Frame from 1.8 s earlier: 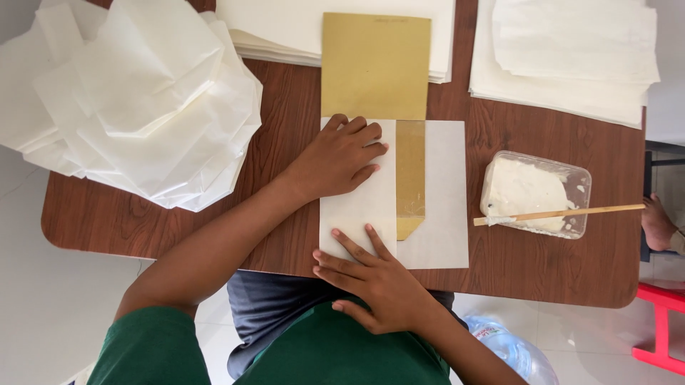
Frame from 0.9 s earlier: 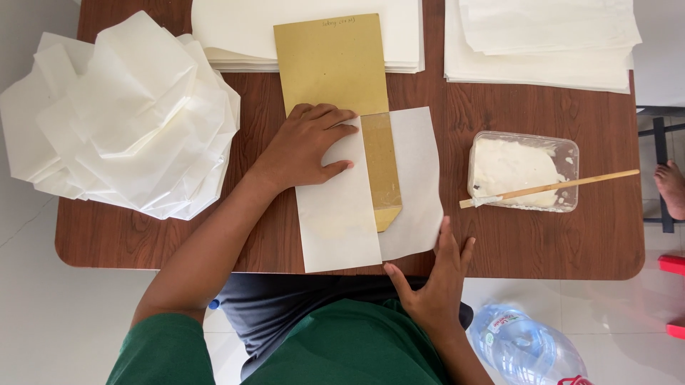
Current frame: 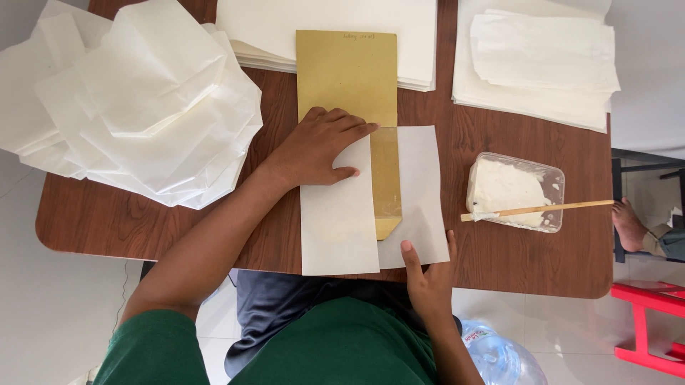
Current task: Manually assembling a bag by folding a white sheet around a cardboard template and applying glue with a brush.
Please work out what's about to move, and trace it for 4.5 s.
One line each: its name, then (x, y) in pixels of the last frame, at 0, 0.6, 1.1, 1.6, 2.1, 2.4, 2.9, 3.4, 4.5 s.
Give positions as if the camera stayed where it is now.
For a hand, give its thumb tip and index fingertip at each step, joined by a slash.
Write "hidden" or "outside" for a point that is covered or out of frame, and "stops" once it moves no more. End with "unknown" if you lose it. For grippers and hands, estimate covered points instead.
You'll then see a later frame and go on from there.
white paper sheet: (369, 200) (367, 200) (359, 198) (355, 192) (361, 191) (367, 190) (366, 187) stops
left hand: (356, 173)/(375, 128) (357, 171)/(366, 125) (360, 169)/(362, 125) (356, 158)/(360, 134) (372, 175)/(376, 123) (372, 176)/(374, 121) (372, 175)/(370, 124) (373, 159)/(368, 116) (372, 158)/(374, 120)
right hand: (406, 246)/(426, 224) (426, 174)/(450, 148) (402, 156)/(407, 164) (374, 156)/(379, 163) (419, 159)/(422, 169) (433, 156)/(436, 166) (435, 153)/(437, 165) (387, 150)/(391, 156) (378, 147)/(384, 151)

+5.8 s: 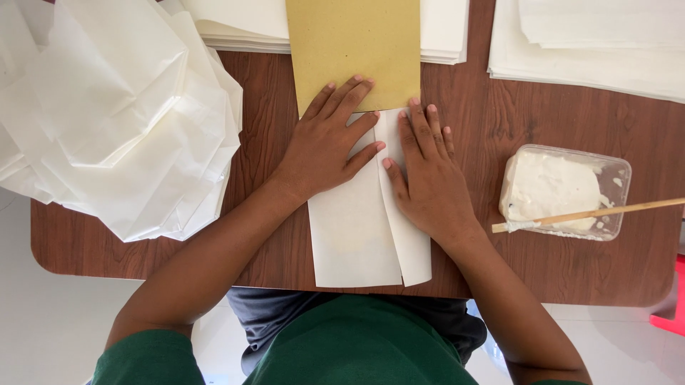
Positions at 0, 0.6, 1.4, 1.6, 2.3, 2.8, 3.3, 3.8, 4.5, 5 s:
left hand: (382, 142)/(375, 119) (381, 146)/(369, 122) (420, 199)/(410, 120) (422, 201)/(420, 116) (419, 205)/(419, 121) (422, 190)/(407, 122) (357, 209)/(363, 153) (370, 250)/(377, 161) (339, 286)/(384, 181) (341, 287)/(386, 190)
right hand: (387, 161)/(400, 119) (366, 292)/(381, 233) (452, 225)/(494, 186) (457, 172)/(498, 130) (459, 156)/(477, 134) (446, 162)/(455, 174) (421, 171)/(428, 185) (394, 170)/(398, 181) (390, 171)/(395, 181) (406, 161)/(408, 172)

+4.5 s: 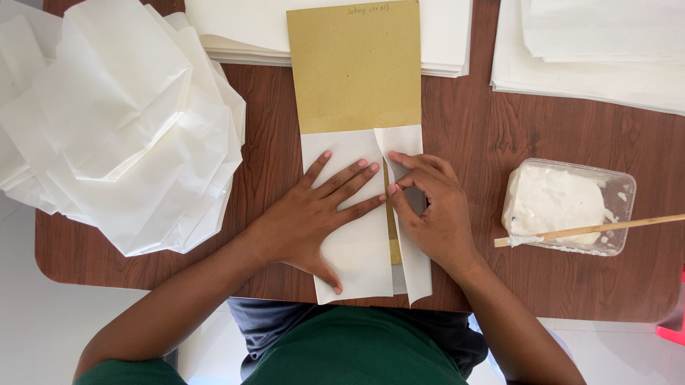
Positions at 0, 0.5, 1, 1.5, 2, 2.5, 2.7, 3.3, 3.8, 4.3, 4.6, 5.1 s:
white paper sheet: (366, 215) (367, 217) (367, 218) (365, 221) (364, 222) (361, 221) (363, 219) (361, 218) (354, 225) stops
tan cardboard template: (361, 128) (361, 128) (361, 128) (353, 133) (352, 134) (352, 134) (352, 134) (352, 134) (353, 144) stops
left hand: (340, 300)/(386, 195) (342, 302)/(387, 205) (348, 221)/(380, 184) (359, 231)/(362, 160) (356, 230)/(362, 160) (350, 182)/(374, 152) (351, 182)/(372, 153) (352, 174)/(368, 155) (346, 183)/(365, 171) (340, 179)/(360, 167) (347, 180)/(360, 167) (352, 181)/(358, 170)
right hand: (392, 186)/(396, 196) (408, 176)/(410, 187) (389, 184)/(392, 196) (381, 190)/(385, 202) (376, 194)/(381, 201) (393, 192)/(377, 189) (380, 215)/(370, 191) (388, 372)/(368, 310) (371, 237)/(378, 188) (372, 332)/(356, 276) (387, 362)/(361, 330) (362, 261)/(355, 207)

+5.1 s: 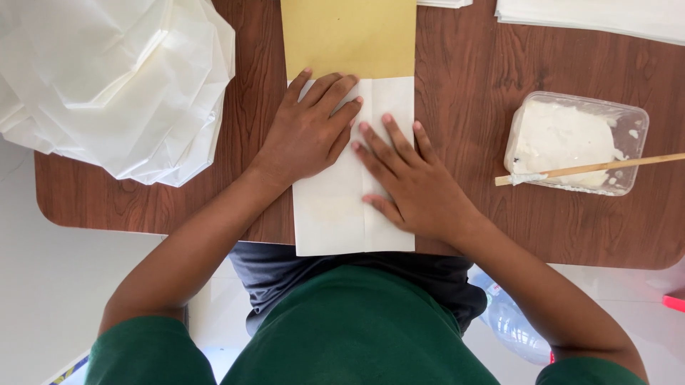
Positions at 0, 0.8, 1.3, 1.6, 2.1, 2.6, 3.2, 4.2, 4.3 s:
white paper sheet: (353, 166) (357, 163) (367, 159) (366, 160) (343, 161) stops
tan cardboard template: (351, 78) (351, 78) (351, 78) (351, 78) (351, 78) (367, 70) (386, 73) stops
left hand: (350, 117)/(356, 106) (345, 112)/(347, 88) (359, 256)/(382, 183) (308, 246)/(309, 226) (298, 282)/(295, 300) (339, 225)/(290, 157) (348, 219)/(288, 153) (343, 215)/(288, 154) (343, 215)/(288, 154)
right hand: (360, 199)/(353, 144) (404, 170)/(415, 118) (393, 225)/(382, 211) (382, 220)/(385, 196) (367, 221)/(370, 184) (376, 213)/(379, 174) (390, 217)/(395, 176) stops

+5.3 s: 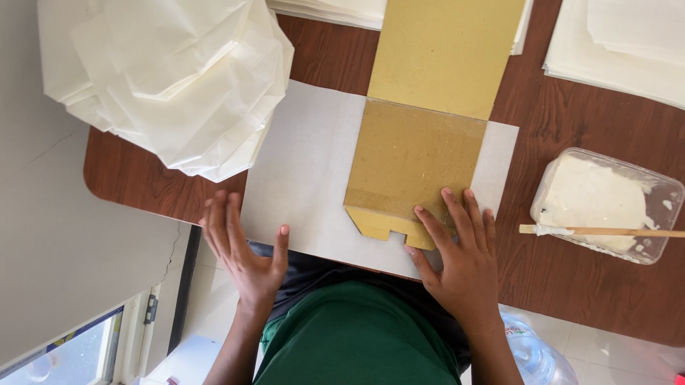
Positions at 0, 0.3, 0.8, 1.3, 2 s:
white paper sheet: (372, 184) (377, 190) (411, 195) (429, 195) (424, 194)
left hand: (285, 226)/(243, 199) (281, 227)/(267, 220) (377, 265)/(383, 268) (400, 275)/(398, 270) (388, 238)/(421, 181)
right hand: (409, 247)/(419, 210) (409, 247)/(418, 212) (420, 248)/(421, 215) (409, 263)/(429, 205) (435, 259)/(450, 197)

